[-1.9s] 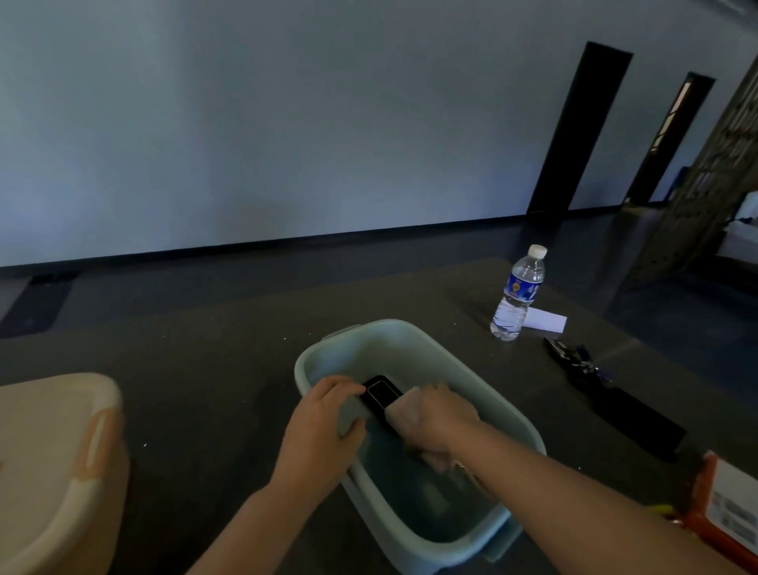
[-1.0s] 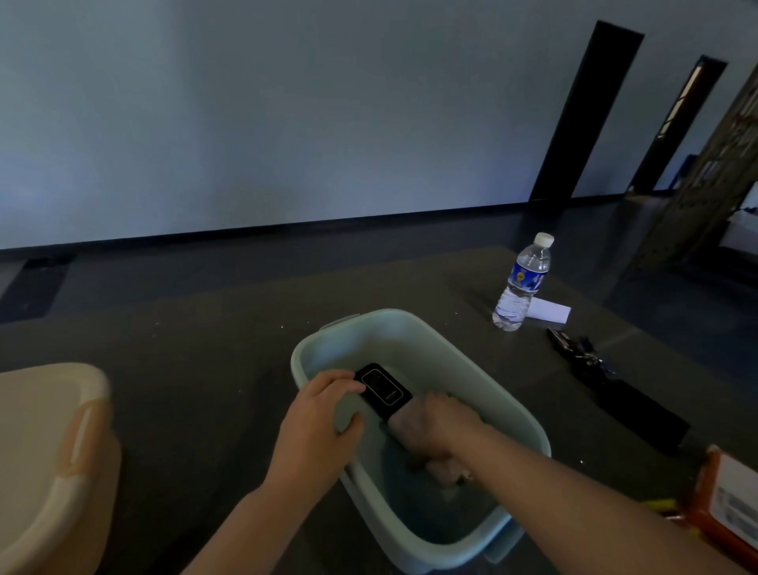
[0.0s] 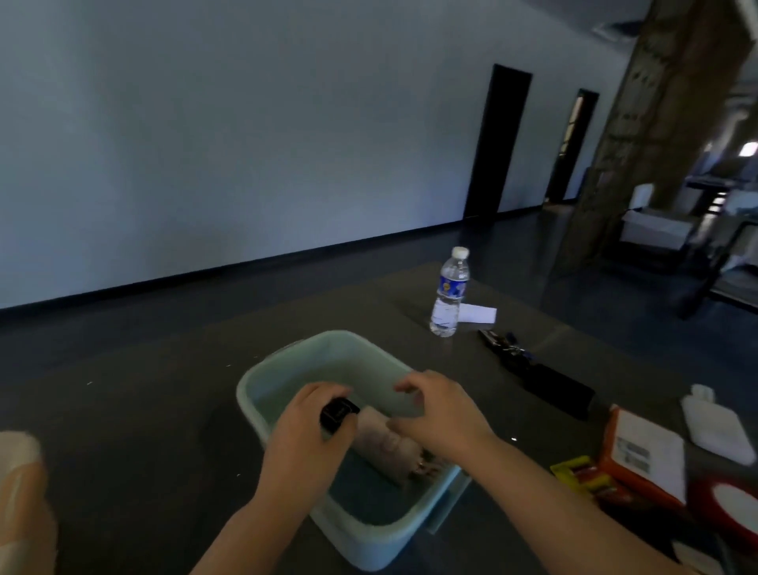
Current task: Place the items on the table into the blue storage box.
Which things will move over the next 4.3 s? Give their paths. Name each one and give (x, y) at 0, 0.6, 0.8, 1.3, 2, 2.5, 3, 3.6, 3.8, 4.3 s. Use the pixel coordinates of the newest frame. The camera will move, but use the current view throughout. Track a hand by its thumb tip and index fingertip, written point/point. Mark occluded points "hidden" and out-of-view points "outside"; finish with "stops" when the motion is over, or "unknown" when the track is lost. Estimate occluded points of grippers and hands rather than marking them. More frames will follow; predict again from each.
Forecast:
white power bank with loop: (717, 428) (717, 428) (717, 428) (717, 428) (728, 427) (718, 438) (738, 416) (479, 336) (418, 344) (380, 408)
black power bank with loop: (559, 389) (559, 389) (559, 389) (559, 389) (547, 392) (532, 394) (564, 383) (360, 335) (304, 344) (292, 374)
left hand: (356, 416)/(358, 389) (590, 477)/(607, 452) (607, 504)/(615, 471) (612, 400)/(591, 369) (598, 416)/(590, 410) (566, 410)/(519, 370) (607, 404)/(558, 358) (394, 354)/(343, 300) (335, 365)/(279, 309) (318, 387)/(265, 336)
right hand: (387, 421)/(391, 386) (635, 489)/(641, 454) (677, 527)/(681, 490) (738, 470)/(741, 450) (697, 429)/(749, 428) (694, 441)/(750, 442) (705, 428)/(754, 401) (458, 361)/(487, 316) (400, 371)/(426, 323) (365, 427)/(385, 388)

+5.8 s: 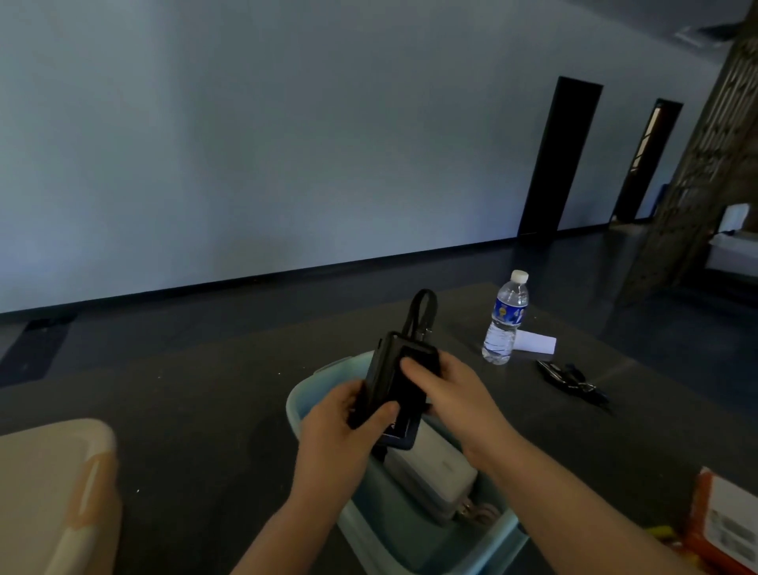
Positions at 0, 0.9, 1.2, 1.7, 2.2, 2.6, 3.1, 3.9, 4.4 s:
black power bank with loop: (399, 389) (425, 436) (425, 439) (431, 443) stops
plain black pocket device: outside outside outside outside outside outside outside outside (505, 465)
black pocket device with silver outline: hidden hidden hidden outside outside outside outside outside (652, 565)
left hand: (395, 404)/(384, 385) (369, 444)/(373, 417) (370, 443)/(376, 417) (541, 486)/(552, 462) outside outside outside outside (564, 527)/(530, 463)
right hand: (401, 360)/(403, 355) (404, 451)/(420, 413) (407, 450)/(421, 427) (593, 529)/(604, 497) outside outside outside outside outside/(671, 527)

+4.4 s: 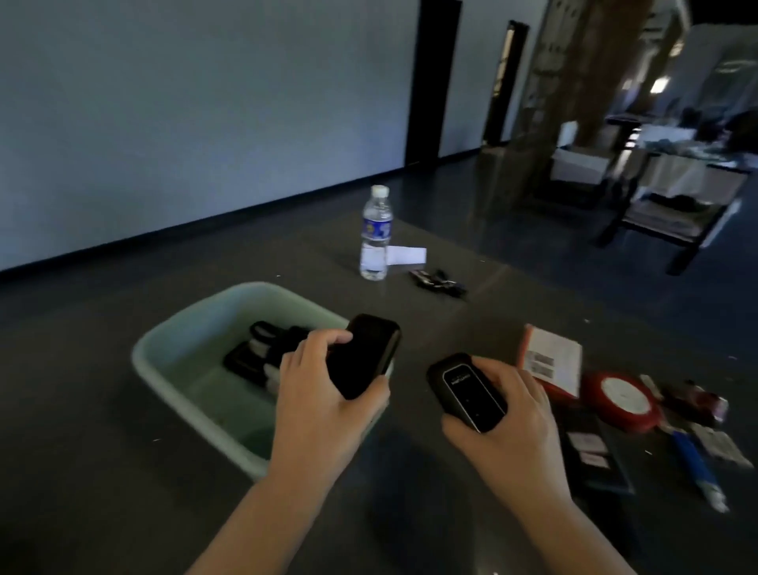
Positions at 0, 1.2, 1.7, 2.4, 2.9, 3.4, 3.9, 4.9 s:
plain black pocket device: (361, 356) (226, 368) (269, 396) (214, 375) (209, 386) (214, 391) stops
black pocket device with silver outline: (468, 394) (308, 342) stops
left hand: (387, 382)/(358, 340) (244, 388)/(212, 350) (260, 422)/(241, 362) (187, 394)/(156, 350) (185, 398)/(158, 357) (281, 380)/(284, 350) (529, 445)/(540, 422) (513, 409)/(490, 369)
right hand: (442, 425)/(470, 360) (287, 363)/(281, 314) (275, 428)/(249, 377) (220, 382)/(230, 354) (203, 393)/(222, 377) (311, 367)/(308, 344) (585, 499)/(581, 464) (558, 454)/(598, 420)

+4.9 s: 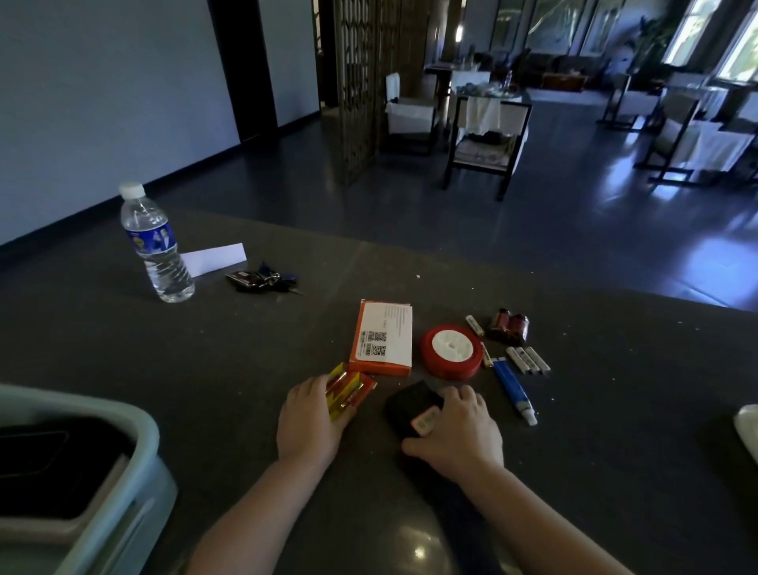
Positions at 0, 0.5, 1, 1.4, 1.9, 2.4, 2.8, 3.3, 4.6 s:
black power bank with stickers: (423, 421) (416, 408) (90, 455) outside outside outside outside stops
yellow and red battery pack: (347, 390) (320, 401) outside outside outside outside outside outside outside
left hand: (357, 405)/(328, 369) (325, 425)/(296, 389) outside outside outside outside outside outside (322, 440)/(312, 411)
right hand: (403, 440)/(436, 384) (386, 438)/(422, 368) (32, 526)/(88, 399) outside outside outside outside outside (416, 416)/(423, 385)

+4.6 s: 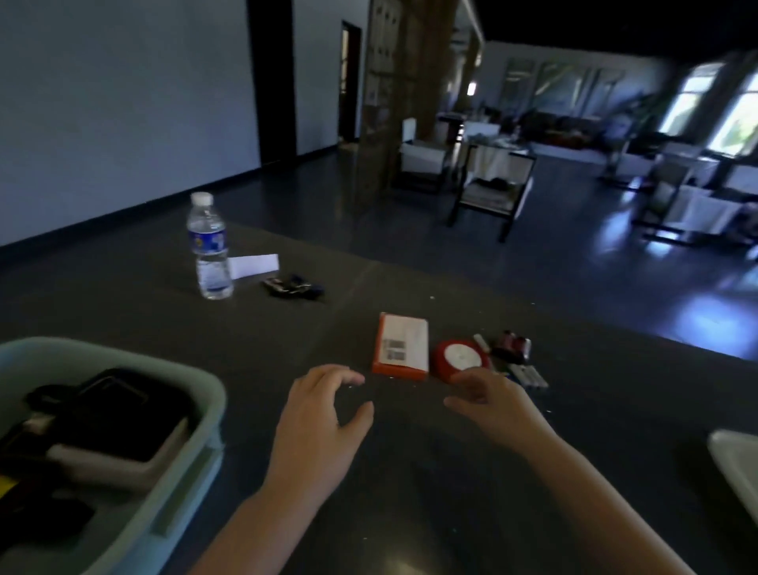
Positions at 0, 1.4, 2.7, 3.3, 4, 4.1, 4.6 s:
orange and white carton: (402, 346) (403, 338) outside outside (50, 506) (52, 518) (61, 521)
red ribbon spool: (461, 359) (468, 365) outside outside outside stops
left hand: (374, 404)/(369, 380) (426, 372)/(372, 327) outside outside outside outside outside
right hand: (443, 403)/(448, 379) (447, 387)/(480, 341) outside outside (45, 453)/(27, 433) (33, 481)/(12, 457) (93, 469)/(75, 458)

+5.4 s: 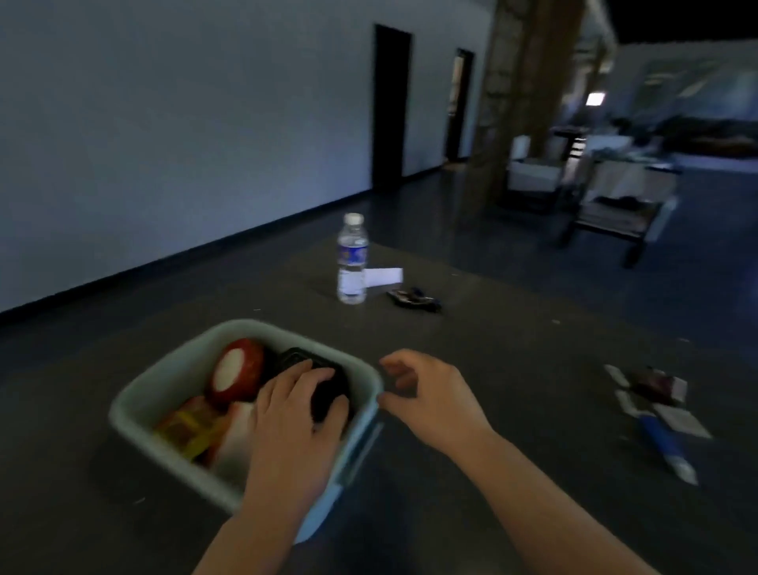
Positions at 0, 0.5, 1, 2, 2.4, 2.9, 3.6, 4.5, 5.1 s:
pair of small white batteries: hidden (685, 427) (685, 427) (685, 427) (687, 428) (686, 432) (653, 413) (226, 430) (202, 392)
pair of small white batteries: (687, 422) (687, 422) (687, 422) (703, 436) (710, 442) (713, 446) (721, 429) (326, 399) (257, 364)
left hand: (342, 397)/(337, 369) (656, 455)/(651, 427) (743, 455)/(712, 418) (663, 414)/(663, 393) (706, 430)/(700, 407) (707, 443)/(705, 413) (683, 429)/(664, 391) (258, 443)/(228, 400) (217, 396)/(207, 374)
right hand: (378, 398)/(377, 363) (715, 515)/(721, 474) outside (708, 448)/(675, 404) (706, 450)/(688, 415) (711, 454)/(699, 420) (708, 444)/(719, 411) (316, 439)/(318, 386) (246, 390)/(242, 350)

